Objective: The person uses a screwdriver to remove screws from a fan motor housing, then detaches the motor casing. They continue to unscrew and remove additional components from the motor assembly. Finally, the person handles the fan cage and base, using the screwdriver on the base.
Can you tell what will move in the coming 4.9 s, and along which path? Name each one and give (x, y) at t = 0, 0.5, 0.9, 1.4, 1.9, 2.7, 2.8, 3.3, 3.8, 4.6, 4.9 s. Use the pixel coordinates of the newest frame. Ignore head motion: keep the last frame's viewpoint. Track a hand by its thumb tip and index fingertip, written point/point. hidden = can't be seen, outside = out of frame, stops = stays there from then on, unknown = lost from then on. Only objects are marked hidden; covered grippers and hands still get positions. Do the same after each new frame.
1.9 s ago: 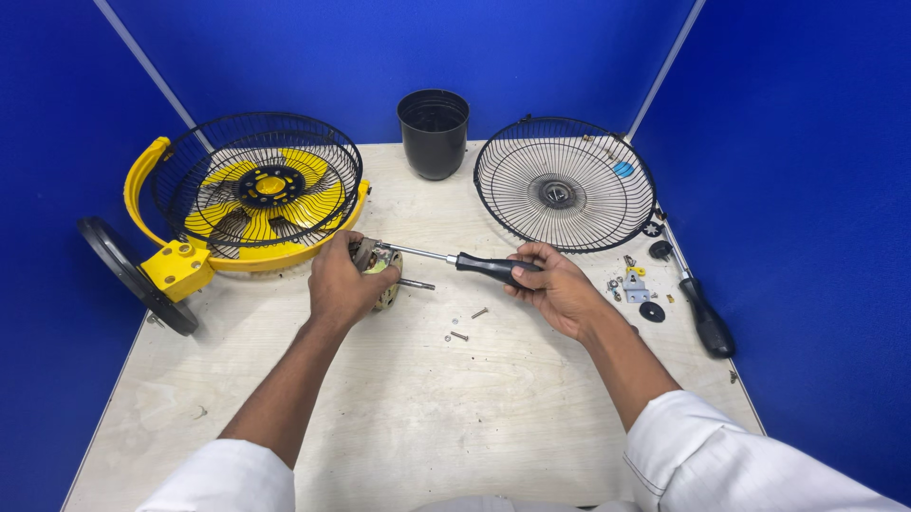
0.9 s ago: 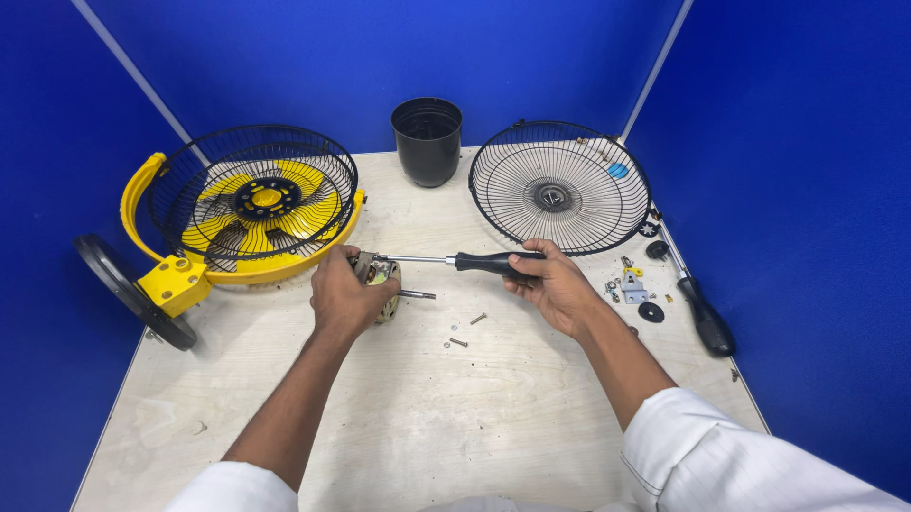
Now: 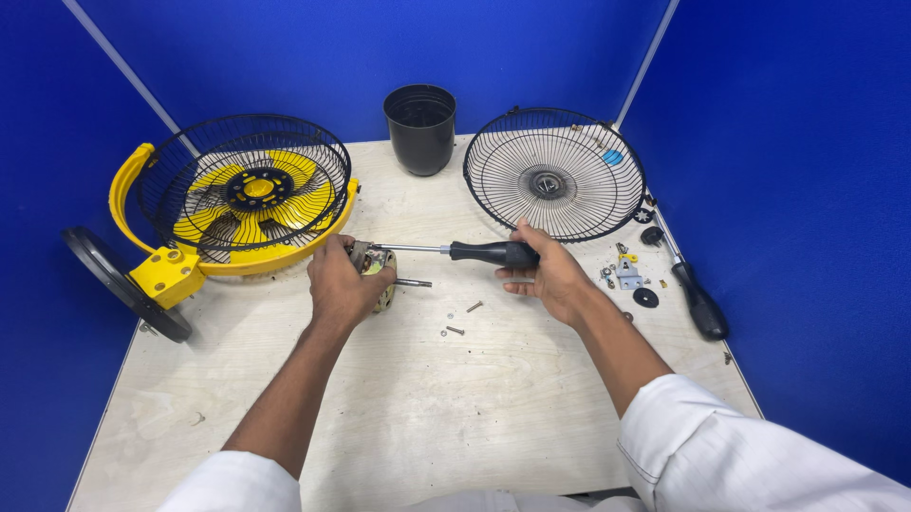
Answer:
right hand: (521, 227)/(511, 246) (520, 228)/(515, 240) (515, 227)/(511, 254) (524, 222)/(510, 253) (515, 227)/(511, 265) (493, 242)/(498, 279) (494, 240)/(499, 276) (489, 254)/(482, 260) (483, 273)/(486, 261) (481, 265)/(479, 263) (475, 282)/(478, 261)

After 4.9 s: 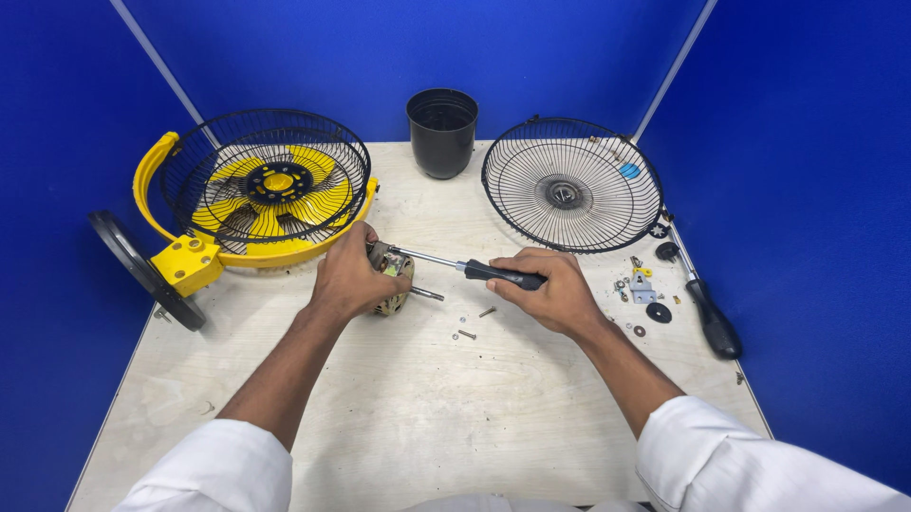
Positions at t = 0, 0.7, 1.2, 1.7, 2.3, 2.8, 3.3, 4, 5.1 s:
metal fan motor with shaft: (390, 279) (389, 281) (389, 277) (380, 292) (397, 283) (394, 297) (392, 300) (392, 299) (378, 304)
black-handled Phillips screwdriver: (478, 270) (486, 275) (502, 274) (501, 283) (512, 286) stops
small metal bolt: (467, 334) (467, 334) (467, 334) (467, 334) (460, 342) (457, 338) (455, 334) hidden (402, 272)
left hand: (406, 288)/(371, 241) (400, 291)/(371, 242) (403, 283)/(369, 239) (402, 282)/(374, 264) (415, 300)/(377, 256) (411, 332)/(375, 272) (419, 325)/(374, 275) (415, 322)/(373, 274) (359, 268)/(355, 269)
right hand: (490, 290)/(493, 270) (489, 285)/(487, 279) (508, 288)/(508, 276) (507, 305)/(513, 280) (453, 352)/(455, 336) (470, 344)/(464, 340) (465, 335)/(453, 334) (452, 347)/(460, 347) (411, 278)/(403, 263)

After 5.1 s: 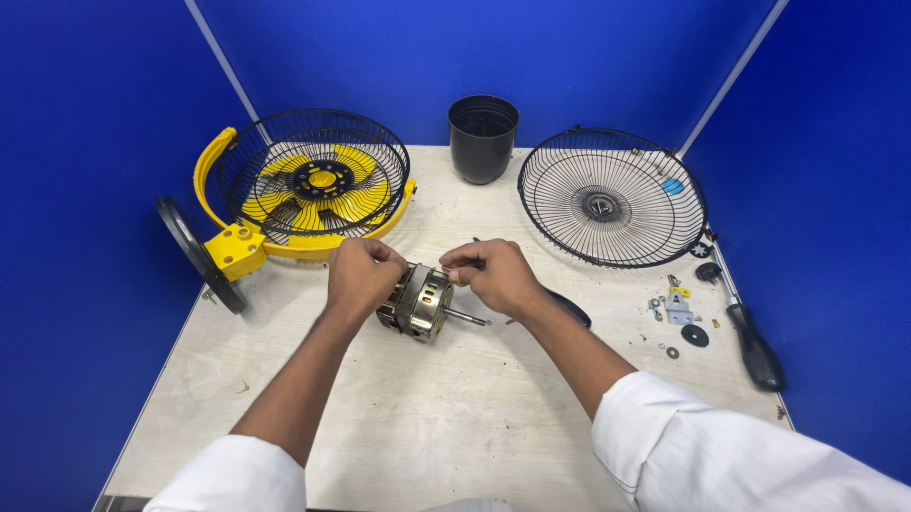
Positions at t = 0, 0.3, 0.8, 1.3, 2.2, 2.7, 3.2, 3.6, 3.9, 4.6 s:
metal fan motor with shaft: (416, 302) (417, 302) (415, 299) (416, 299) (418, 297) (416, 299) (427, 295) (425, 287) stops
black-handled Phillips screwdriver: (561, 304) (561, 304) (561, 304) (561, 304) (561, 304) (561, 304) (561, 304) (538, 278) (539, 281) (525, 308)
left hand: (401, 265)/(397, 265) (403, 266)/(399, 269) (407, 263)/(406, 267) (404, 263)/(402, 268) (409, 265)/(413, 264) (418, 278)/(414, 268) (451, 294)/(414, 267) (452, 284)/(415, 262) stops
right hand: (450, 278)/(443, 264) (443, 279)/(441, 271) (440, 272)/(433, 267) (437, 269)/(428, 264) (435, 267)/(436, 266) (438, 269)/(438, 268) (448, 270)/(443, 261) (536, 318)/(532, 282) (545, 305)/(541, 281) (532, 332)/(527, 311)

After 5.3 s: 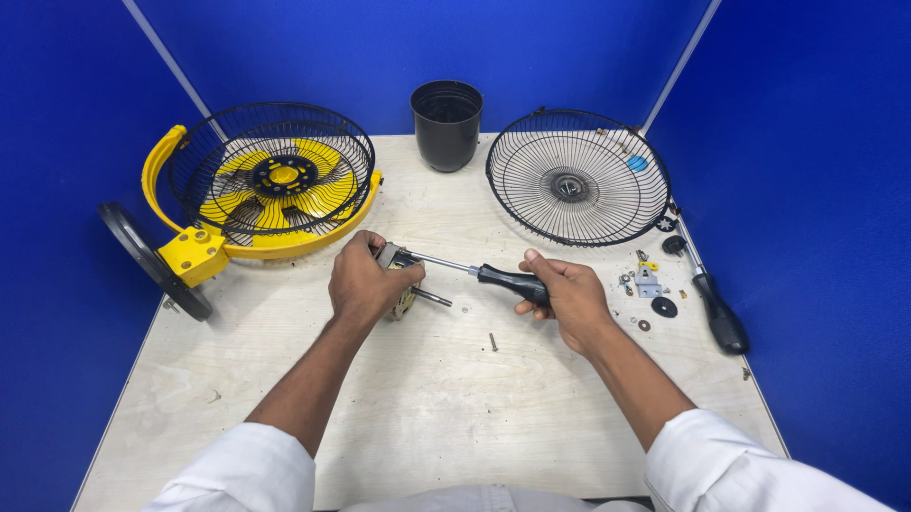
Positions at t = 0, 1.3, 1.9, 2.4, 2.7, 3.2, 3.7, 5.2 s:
right hand: (528, 259)/(518, 273) (528, 267)/(512, 298) (529, 269)/(515, 299) (502, 301)/(505, 288) (499, 305)/(499, 298) (490, 309)/(490, 299) (498, 315)/(493, 297) (489, 306)/(486, 279)

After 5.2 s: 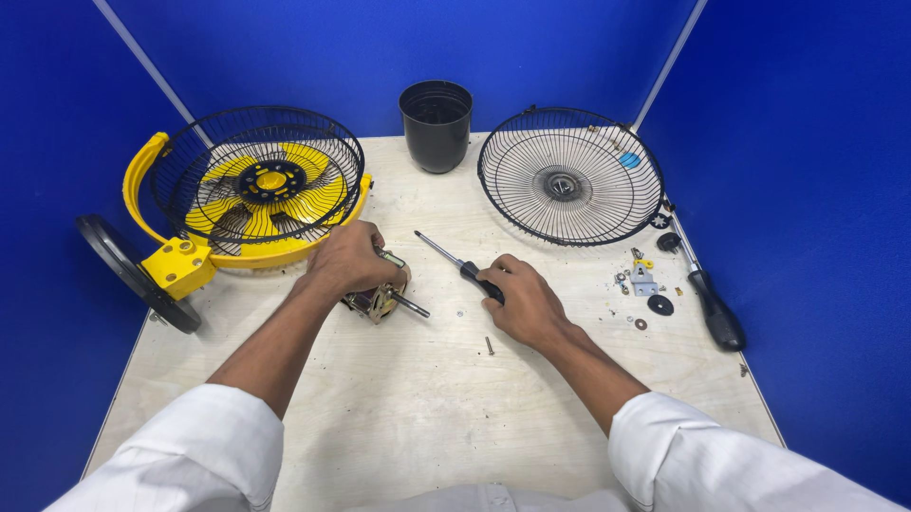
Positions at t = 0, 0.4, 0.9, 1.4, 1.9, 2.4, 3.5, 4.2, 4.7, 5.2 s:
metal fan motor with shaft: (376, 286) (393, 268) (391, 295) (386, 304) (386, 304) (368, 291) (367, 290) (367, 292) (368, 294) (381, 292)
small metal bolt: (490, 346) (490, 346) (496, 358) (481, 325) (465, 293) (398, 263) (389, 258) (384, 259) (388, 264) hidden
left hand: (400, 283)/(377, 251) (409, 284)/(376, 234) (416, 314)/(382, 255) (456, 314)/(456, 314) (424, 250)/(418, 245) (354, 253)/(361, 257) (355, 252)/(352, 258) (363, 251)/(357, 252) (356, 259)/(361, 257) (405, 309)/(368, 264)
right hand: (484, 306)/(481, 278) (510, 276)/(510, 265) (491, 351)/(499, 344) (512, 353)/(502, 345) (471, 303)/(464, 291) (399, 260)/(394, 252) (394, 251)/(389, 241) (392, 264)/(386, 253) (408, 269)/(394, 259) (400, 268)/(391, 258)

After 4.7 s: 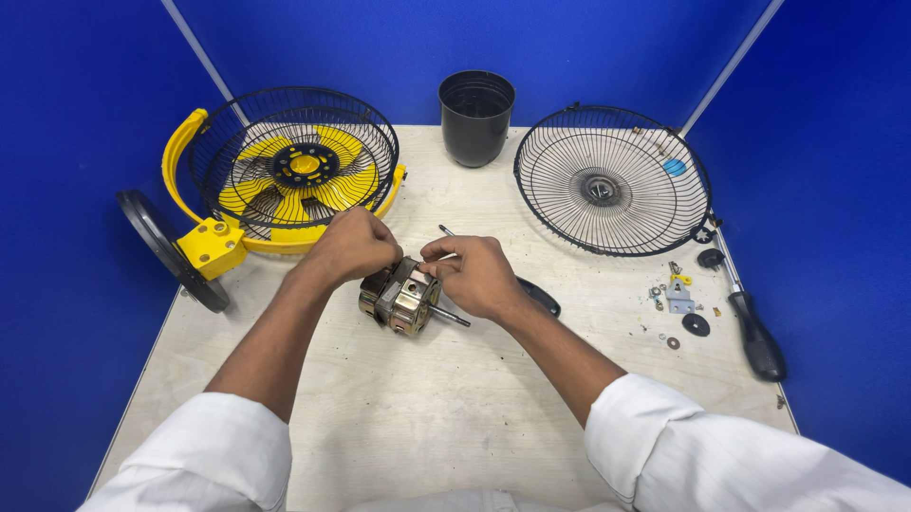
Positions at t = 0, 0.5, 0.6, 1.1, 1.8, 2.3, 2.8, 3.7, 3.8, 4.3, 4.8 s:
metal fan motor with shaft: (400, 296) (414, 296) (414, 297) (410, 295) (414, 289) stops
black-handled Phillips screwdriver: (530, 292) (530, 292) (530, 292) (499, 279) (514, 306) (512, 300) (509, 304) (517, 289) (518, 289) (513, 305) (514, 295)
left hand: (389, 257)/(393, 255) (436, 312)/(401, 263) (434, 302)/(399, 266) (431, 293)/(398, 264) (436, 288)/(404, 259) stops
right hand: (441, 271)/(427, 260) (433, 270)/(424, 259) (433, 271)/(425, 260) (504, 312)/(516, 280) (555, 327)/(540, 312) (543, 339)/(536, 305) (549, 315)/(529, 312) (545, 309)/(542, 290) (546, 302)/(542, 287) (549, 323)/(547, 304) (564, 304)/(567, 284)

